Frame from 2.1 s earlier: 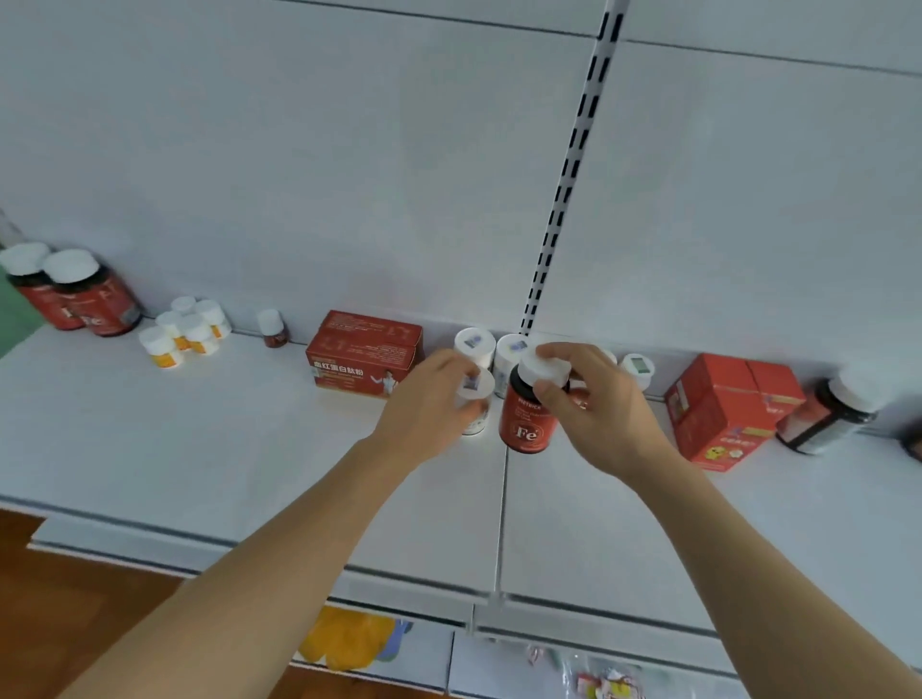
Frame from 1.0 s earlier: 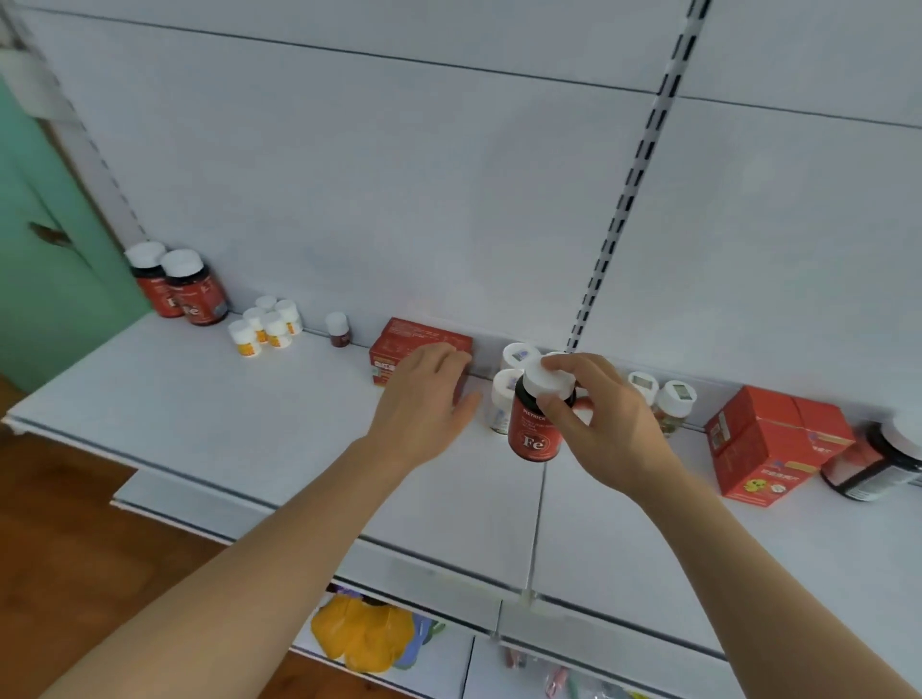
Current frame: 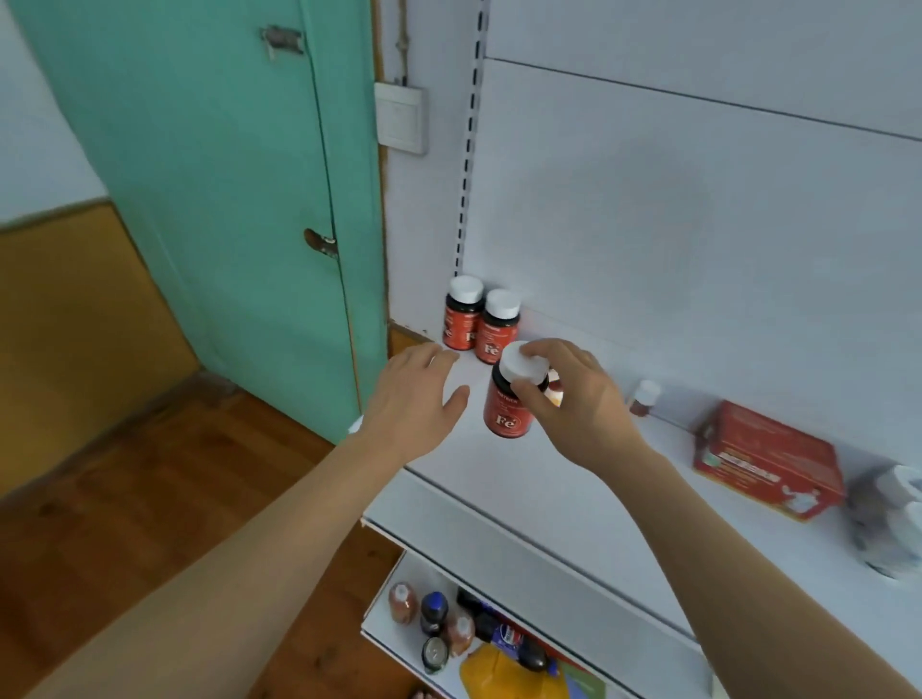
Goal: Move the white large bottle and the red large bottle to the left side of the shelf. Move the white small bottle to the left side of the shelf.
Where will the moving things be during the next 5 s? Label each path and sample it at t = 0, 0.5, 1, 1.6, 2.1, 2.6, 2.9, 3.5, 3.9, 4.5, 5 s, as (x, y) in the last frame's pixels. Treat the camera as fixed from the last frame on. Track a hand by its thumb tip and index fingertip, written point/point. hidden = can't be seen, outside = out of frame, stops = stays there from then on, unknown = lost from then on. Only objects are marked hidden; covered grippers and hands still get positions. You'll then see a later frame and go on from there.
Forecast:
red Fe bottle with white cap: (511, 395) (451, 342) (447, 346) (446, 341) (439, 329) stops
left hand: (464, 385)/(451, 353) (416, 327)/(413, 301) (403, 323)/(414, 299) (406, 317)/(416, 294) (489, 335)/(499, 311) (888, 628)/(894, 543) outside unknown
right hand: (521, 379)/(525, 352) (452, 324)/(457, 305) (437, 334)/(447, 309) (436, 331)/(448, 304) (522, 370)/(566, 347) outside outside unknown

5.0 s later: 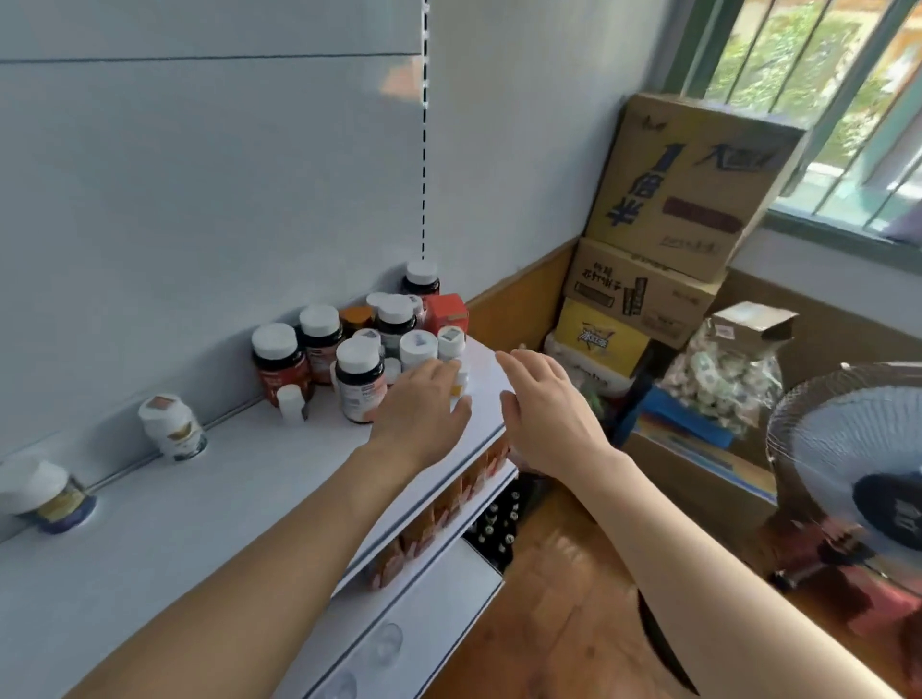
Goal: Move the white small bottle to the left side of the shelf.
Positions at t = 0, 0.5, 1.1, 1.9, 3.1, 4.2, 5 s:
small white bottle with yellow label: (460, 383) (460, 383) (461, 382) (463, 371) outside hidden hidden
white bottle with green and orange label: (452, 347) (452, 347) (459, 351) (461, 355) outside hidden hidden
left hand: (466, 394)/(456, 364) (475, 361)/(461, 354) (458, 374)/(453, 361) (459, 350)/(448, 343) outside unknown
right hand: (507, 389)/(501, 350) (488, 342)/(458, 310) (469, 342)/(474, 334) (468, 330)/(448, 319) outside unknown

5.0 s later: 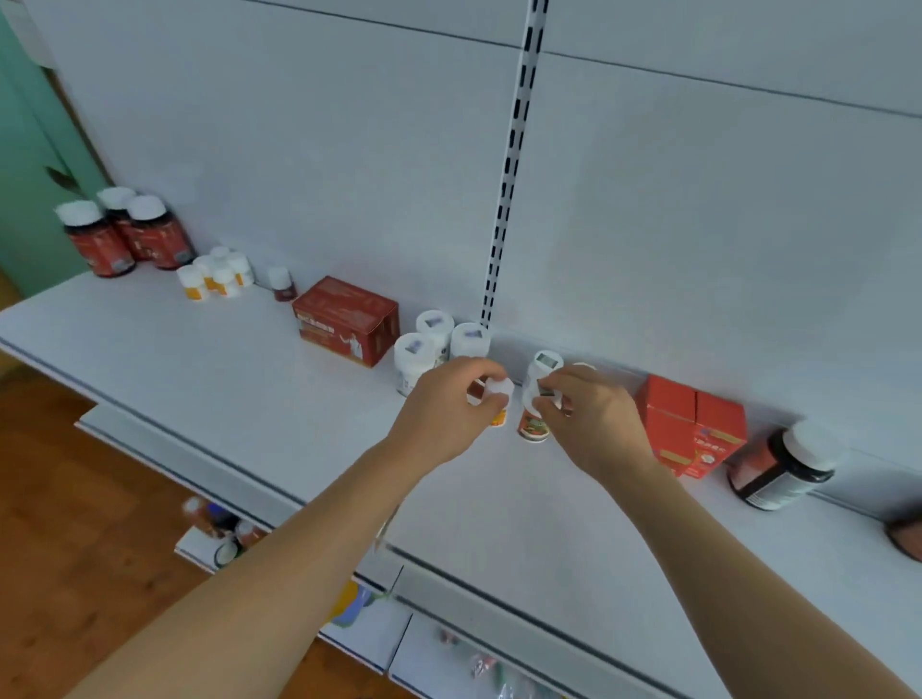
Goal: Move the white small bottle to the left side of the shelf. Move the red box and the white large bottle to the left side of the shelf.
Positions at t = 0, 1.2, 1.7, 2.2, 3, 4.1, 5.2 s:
small white bottle with yellow label: (498, 404) (436, 372) (217, 327) (142, 295) (184, 280) (170, 271) hidden
left hand: (501, 395)/(503, 375) (448, 370)/(453, 351) (241, 327)/(248, 307) (161, 293)/(177, 277) (194, 287)/(202, 283) (233, 302)/(256, 267) outside
right hand: (543, 402)/(543, 388) (520, 386)/(528, 375) (302, 338)/(329, 315) (200, 322)/(226, 296) (220, 297)/(241, 278) (221, 317)/(286, 306) outside

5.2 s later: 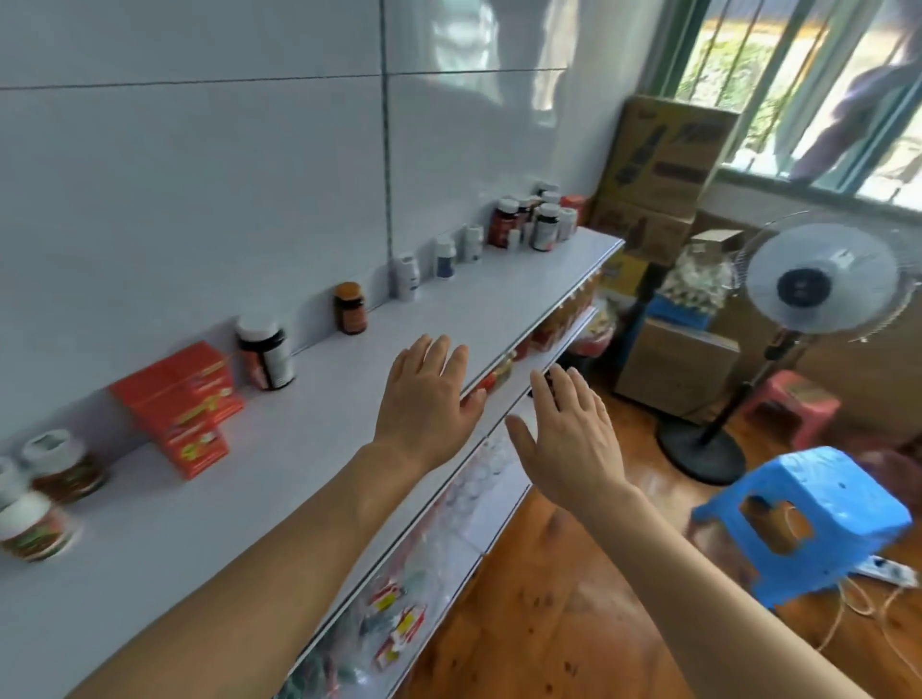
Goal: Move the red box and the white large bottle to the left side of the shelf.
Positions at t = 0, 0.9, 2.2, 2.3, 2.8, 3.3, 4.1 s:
small red box with yellow cartoon: (573, 208) (573, 208) (580, 203) (580, 203) (594, 206) (607, 190) (609, 217)
large white bottle: (566, 223) (566, 223) (570, 216) (571, 218) (579, 223) (592, 201) (591, 233)
left hand: (482, 383)/(462, 337) (621, 244)/(605, 228) (576, 217)/(572, 214) (574, 218)/(571, 214) (580, 216)/(571, 209) (591, 185)/(586, 182) (595, 214)/(582, 209)
right hand: (510, 410)/(537, 364) (646, 249)/(655, 232) (581, 206)/(574, 200) (581, 205)/(575, 199) (593, 204)/(583, 195) (603, 179)/(592, 175) (604, 201)/(590, 196)

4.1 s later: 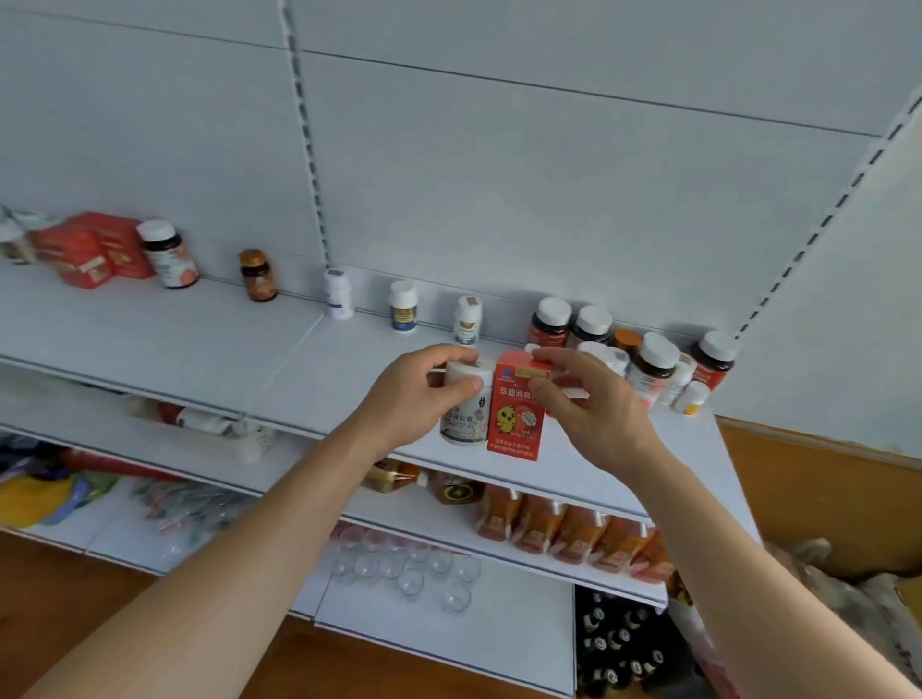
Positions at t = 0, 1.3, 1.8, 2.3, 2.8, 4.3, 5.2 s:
small red box with yellow cartoon: (517, 408) (53, 274) (53, 256) (89, 257) stops
large white bottle: (465, 404) outside outside outside outside outside outside
left hand: (476, 377)/(480, 353) outside outside outside outside outside outside
right hand: (538, 377)/(536, 353) (58, 266)/(56, 240) (58, 253)/(63, 231) (91, 267)/(98, 241) (79, 258)/(94, 235) outside outside/(8, 254)

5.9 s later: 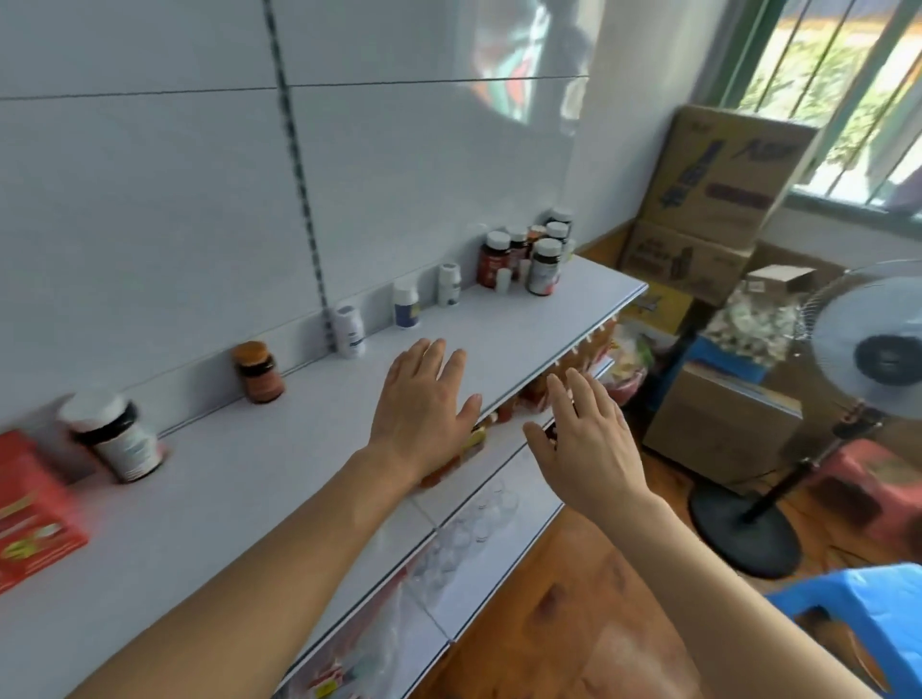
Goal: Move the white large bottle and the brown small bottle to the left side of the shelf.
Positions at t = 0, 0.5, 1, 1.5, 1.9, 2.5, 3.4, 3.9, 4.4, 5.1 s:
large dark bottle with white and pink label: (543, 268) (543, 268) (543, 268) (547, 267) (542, 272) (555, 275) (517, 320) (405, 409) (260, 433) (191, 390)
small brown bottle with white cap: hidden hidden (558, 269) (558, 269) (557, 271) (576, 256) (547, 293) (445, 376) (302, 395) (255, 409)
left hand: (477, 388)/(458, 340) (559, 297)/(542, 274) (575, 262)/(555, 243) (563, 248)/(550, 242) (556, 255)/(547, 242) (563, 234)/(554, 235) (529, 274)/(510, 272) (414, 358)/(383, 354) (252, 378)/(221, 370) (184, 368)/(161, 346)
right hand: (529, 417)/(556, 370) (600, 315)/(615, 288) (611, 266)/(609, 245) (576, 265)/(562, 253) (565, 270)/(559, 270) (575, 246)/(571, 245) (540, 284)/(538, 280) (436, 365)/(435, 359) (289, 382)/(288, 375) (248, 399)/(248, 393)

